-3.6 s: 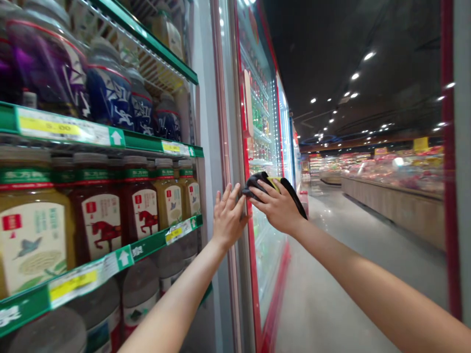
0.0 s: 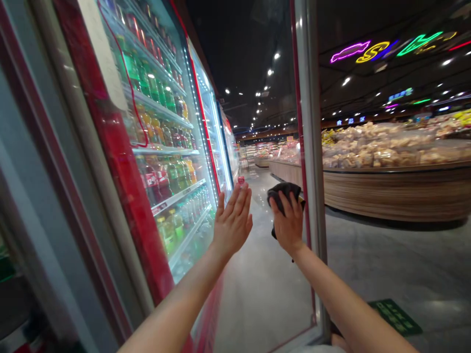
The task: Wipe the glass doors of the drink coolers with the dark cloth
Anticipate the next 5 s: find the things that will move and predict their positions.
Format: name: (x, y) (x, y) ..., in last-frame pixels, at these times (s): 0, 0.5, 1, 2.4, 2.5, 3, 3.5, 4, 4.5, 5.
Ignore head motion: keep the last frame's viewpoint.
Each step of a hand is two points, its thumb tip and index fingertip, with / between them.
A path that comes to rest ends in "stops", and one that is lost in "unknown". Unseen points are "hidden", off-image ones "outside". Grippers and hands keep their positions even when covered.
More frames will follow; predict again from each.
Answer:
dark grey and yellow cloth: (286, 203) (301, 197) (303, 205) (272, 216) (262, 208) (236, 216) (209, 233) (191, 256) (182, 269) (168, 234)
left hand: (249, 213)/(253, 189) (263, 215)/(273, 195) unknown
right hand: (277, 205)/(268, 193) (293, 198)/(286, 183) (296, 211)/(289, 196) (262, 226)/(252, 212) (253, 220)/(245, 204) (227, 231)/(217, 218) (204, 249)/(186, 237) (187, 271)/(159, 266) (167, 291)/(144, 293) (151, 253)/(125, 252)

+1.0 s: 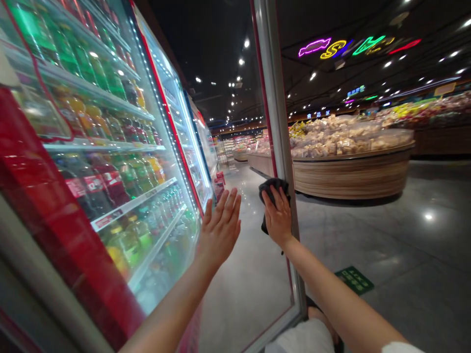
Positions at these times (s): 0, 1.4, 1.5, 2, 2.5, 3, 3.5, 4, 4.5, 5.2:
dark grey and yellow cloth: (274, 199) (243, 215) (232, 208) (202, 220) (168, 245) (145, 277) (134, 296) (105, 258) (153, 324) (156, 297)
right hand: (268, 205)/(260, 191) (234, 226)/(222, 212) (223, 221)/(212, 205) (193, 238)/(178, 225) (164, 264)/(135, 256) (142, 295)/(97, 300) (114, 328)/(75, 341) (80, 287)/(30, 296) outside (144, 330)/(111, 339)

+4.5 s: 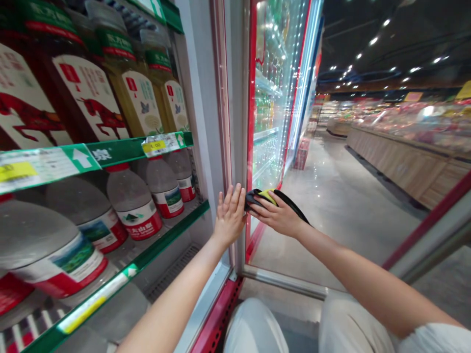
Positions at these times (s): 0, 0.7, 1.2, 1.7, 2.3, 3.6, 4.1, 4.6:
dark grey and yellow cloth: (272, 204) (280, 191) (304, 192) (330, 199) (340, 201) (390, 204) (399, 194) (423, 199)
left hand: (244, 212)/(243, 189) (247, 215)/(245, 194) (256, 213)/(257, 193) (275, 212)/(278, 192) (297, 210)/(307, 192) (323, 206)/(338, 188) stops
right hand: (260, 213)/(248, 210) (268, 204)/(256, 195) (291, 204)/(279, 194) (311, 206)/(301, 193) (330, 206)/(320, 192) (377, 201)/(381, 184) (383, 193)/(391, 176) (416, 199)/(429, 178)

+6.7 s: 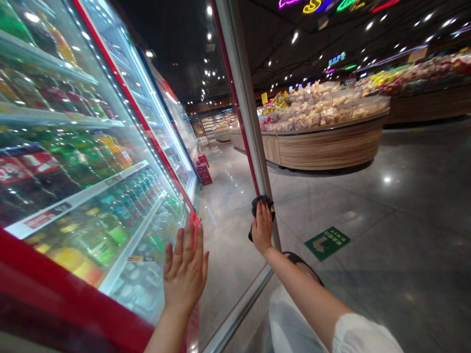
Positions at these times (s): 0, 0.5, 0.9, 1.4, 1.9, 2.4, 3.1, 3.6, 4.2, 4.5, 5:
dark grey and yellow cloth: (262, 213) (260, 219) (243, 226) (234, 227) (218, 236) (168, 260) outside outside (11, 345) outside (64, 351)
left hand: (205, 252)/(201, 230) (206, 254)/(202, 233) (202, 262)/(199, 240) (179, 294)/(171, 273) (142, 336)/(128, 316) outside/(113, 343) outside outside outside outside outside
right hand: (256, 214)/(258, 197) (252, 222)/(253, 206) (238, 230)/(229, 217) (225, 235)/(216, 221) (208, 251)/(192, 241) (158, 282)/(126, 282) outside outside outside outside outside

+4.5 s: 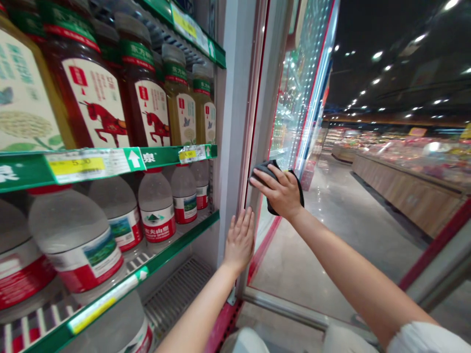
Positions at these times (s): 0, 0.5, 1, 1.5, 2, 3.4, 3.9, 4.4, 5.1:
dark grey and yellow cloth: (277, 182) (275, 205) (272, 227) (275, 224) (282, 224) (304, 248) (355, 246) (351, 239) (347, 260)
left hand: (249, 235)/(253, 214) (245, 251)/(252, 230) (245, 268)/(250, 245) (243, 268)/(247, 245) (249, 261)/(252, 238) (257, 248)/(263, 227) (282, 262)/(283, 241) (281, 257)/(283, 237) (285, 255)/(283, 233)
right hand: (262, 190)/(249, 185) (262, 214)/(249, 210) (260, 234)/(248, 231) (264, 233)/(252, 227) (271, 234)/(260, 227) (289, 255)/(280, 246) (339, 249)/(344, 239) (334, 247)/(342, 233) (336, 265)/(335, 256)

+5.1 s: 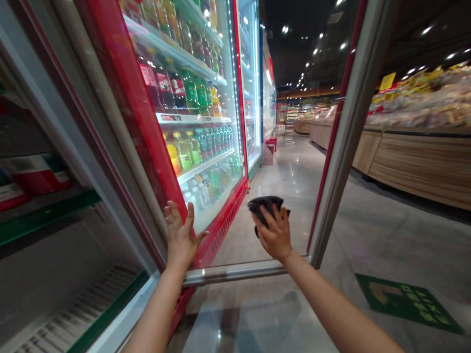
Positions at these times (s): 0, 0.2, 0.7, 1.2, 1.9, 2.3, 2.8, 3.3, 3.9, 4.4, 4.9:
dark grey and yellow cloth: (267, 212) (271, 185) (303, 187) (313, 182) (333, 186) (319, 219) (301, 223) (288, 216) (245, 221) (236, 230) (210, 239)
left hand: (210, 230)/(190, 204) (209, 230)/(190, 204) (204, 225)/(193, 204) (239, 237)/(244, 213) (250, 232)/(258, 212) (250, 233)/(258, 211) (243, 235)/(252, 216) (223, 242)/(232, 222) (199, 243)/(207, 223) (198, 243)/(209, 222) (163, 255)/(178, 230)
right hand: (260, 221)/(252, 210) (263, 207)/(253, 194) (288, 204)/(283, 188) (298, 195)/(294, 178) (327, 199)/(316, 185) (313, 226)/(301, 214) (293, 231)/(285, 217) (275, 230)/(267, 216) (240, 238)/(228, 226) (227, 245)/(218, 232) (207, 254)/(193, 245)

